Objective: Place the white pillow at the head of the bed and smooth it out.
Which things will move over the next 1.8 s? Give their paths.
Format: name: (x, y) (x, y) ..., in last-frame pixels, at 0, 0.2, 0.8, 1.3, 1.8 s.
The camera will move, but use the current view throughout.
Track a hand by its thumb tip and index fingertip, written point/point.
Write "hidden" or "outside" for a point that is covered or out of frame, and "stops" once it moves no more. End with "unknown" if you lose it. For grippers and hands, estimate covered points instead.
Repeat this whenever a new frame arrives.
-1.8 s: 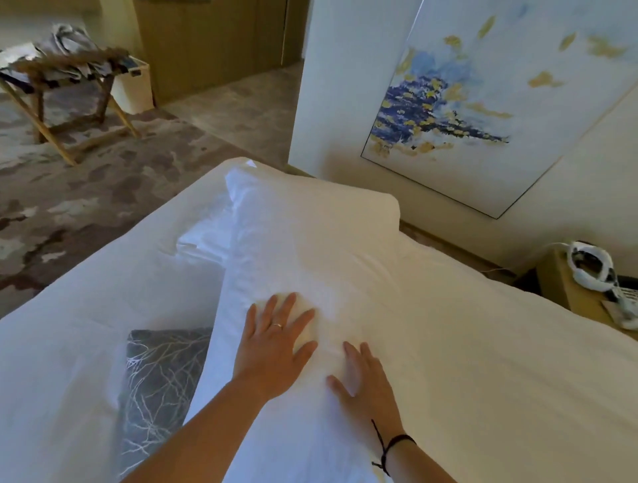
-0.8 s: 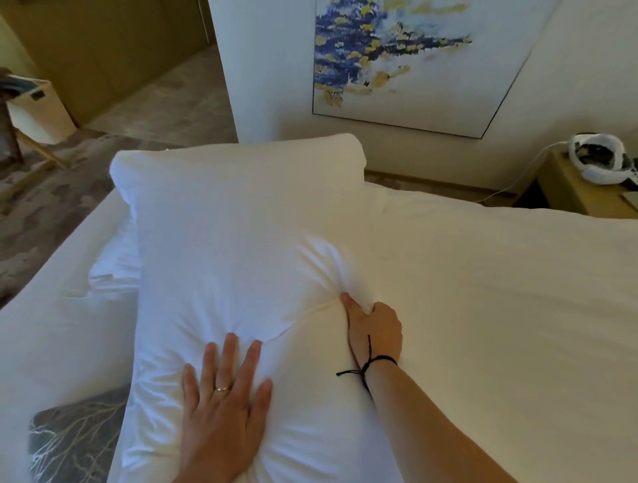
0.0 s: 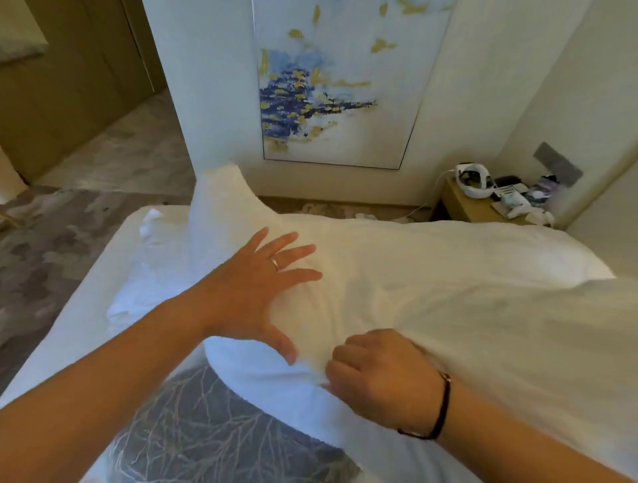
large white pillow: (369, 324) (397, 415) (369, 435) (355, 466) outside
left hand: (297, 352)/(323, 267) (343, 410)/(358, 328) (348, 418)/(334, 390) (330, 444)/(317, 432) (264, 478)/(288, 476)
right hand: (319, 371)/(345, 378) outside outside/(463, 420) outside outside

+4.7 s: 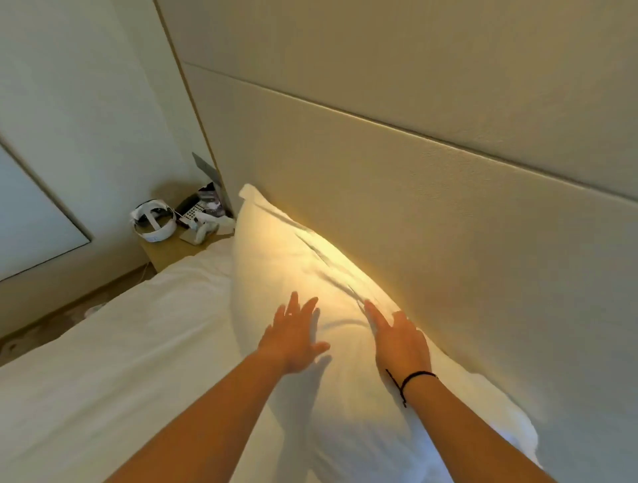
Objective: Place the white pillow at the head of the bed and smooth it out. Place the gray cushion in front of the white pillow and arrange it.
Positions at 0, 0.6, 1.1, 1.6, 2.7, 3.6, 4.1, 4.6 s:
large white pillow: (334, 339) (243, 429) stops
left hand: (329, 341)/(312, 296) (334, 375)/(313, 346) outside unknown
right hand: (385, 331)/(370, 294) (346, 392)/(348, 353) (268, 465)/(279, 409) unknown

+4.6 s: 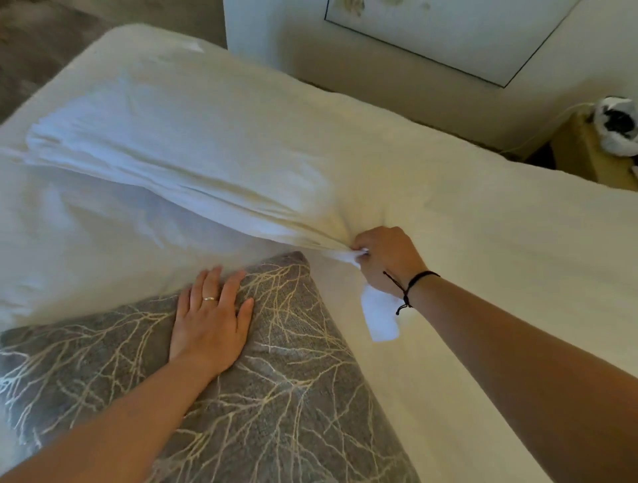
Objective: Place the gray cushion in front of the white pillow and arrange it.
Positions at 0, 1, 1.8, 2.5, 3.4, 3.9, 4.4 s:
smaller white pillow: (229, 159) outside (500, 456) (490, 459) outside outside outside
left hand: (247, 296)/(237, 270) outside outside outside/(631, 445) outside outside outside
right hand: (369, 252)/(365, 263) outside outside outside outside outside outside

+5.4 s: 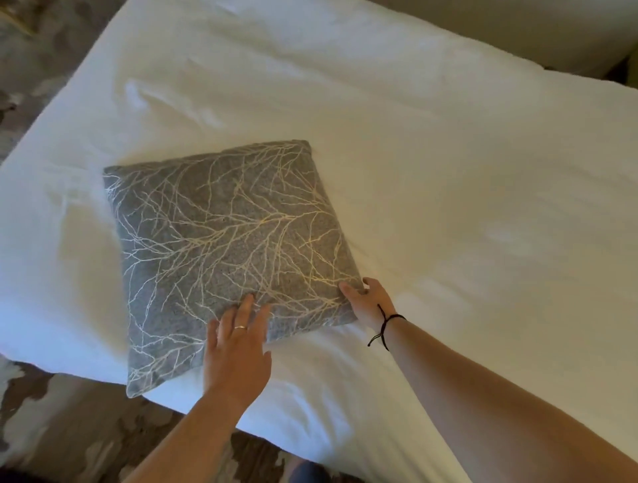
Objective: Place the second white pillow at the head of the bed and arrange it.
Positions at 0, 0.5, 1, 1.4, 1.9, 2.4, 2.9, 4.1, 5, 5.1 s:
gray cushion with branch pattern: (231, 254) (179, 260) outside outside outside outside stops
left hand: (270, 349)/(265, 299) (293, 354)/(255, 267) (624, 451)/(535, 274) outside outside outside outside outside outside outside
right hand: (340, 280)/(359, 280) (328, 297)/(339, 307) outside outside outside outside unknown

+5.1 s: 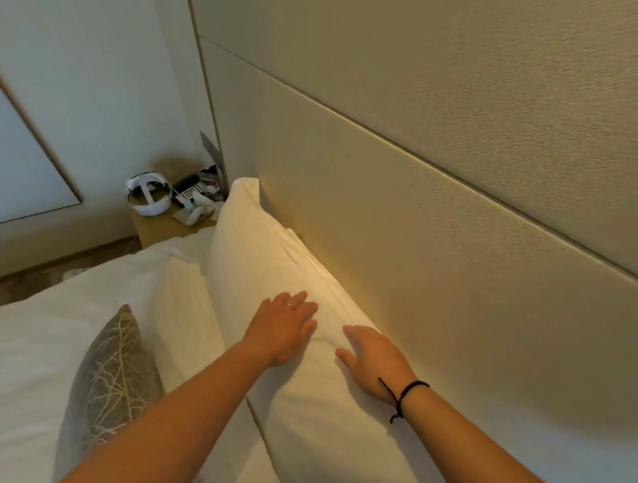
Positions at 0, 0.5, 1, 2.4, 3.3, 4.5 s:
large white pillow: (304, 359) (293, 318) (287, 312) (298, 341) (311, 349) (288, 323)
left hand: (315, 320)/(315, 304) (300, 246)/(296, 248) (285, 218)/(283, 218) (307, 260)/(308, 264) (325, 258)/(322, 262) (322, 266)/(320, 266)
right hand: (337, 346)/(343, 328) (341, 303)/(326, 302) (317, 303)/(330, 285) (390, 337)/(396, 371) (445, 386)/(439, 392) (316, 273)/(312, 274)

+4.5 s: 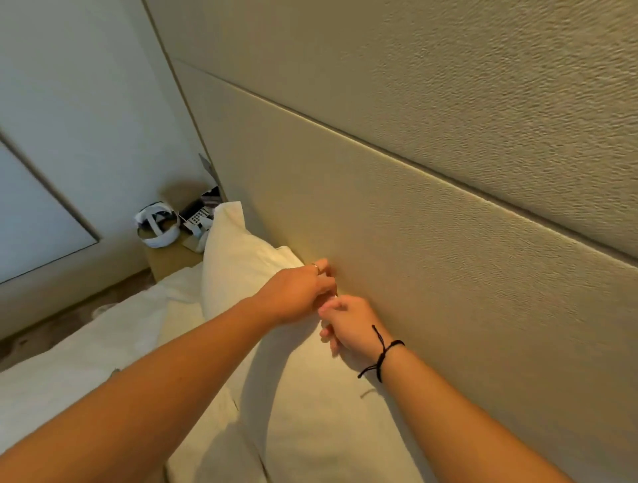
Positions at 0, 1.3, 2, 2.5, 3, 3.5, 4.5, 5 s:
large white pillow: (299, 368) (345, 373) stops
smaller white pillow: (204, 428) (204, 428) (225, 455) (227, 455) (231, 478) outside outside (238, 475)
left hand: (329, 301)/(327, 300) (269, 235)/(260, 219) (209, 407)/(226, 397) (179, 394)/(188, 391) (180, 413)/(184, 406) (213, 413)/(212, 417) (224, 419)/(224, 418) (223, 395)/(223, 392)
right hand: (321, 314)/(316, 316) (311, 324)/(325, 296) outside outside outside outside outside (207, 445)/(221, 419)

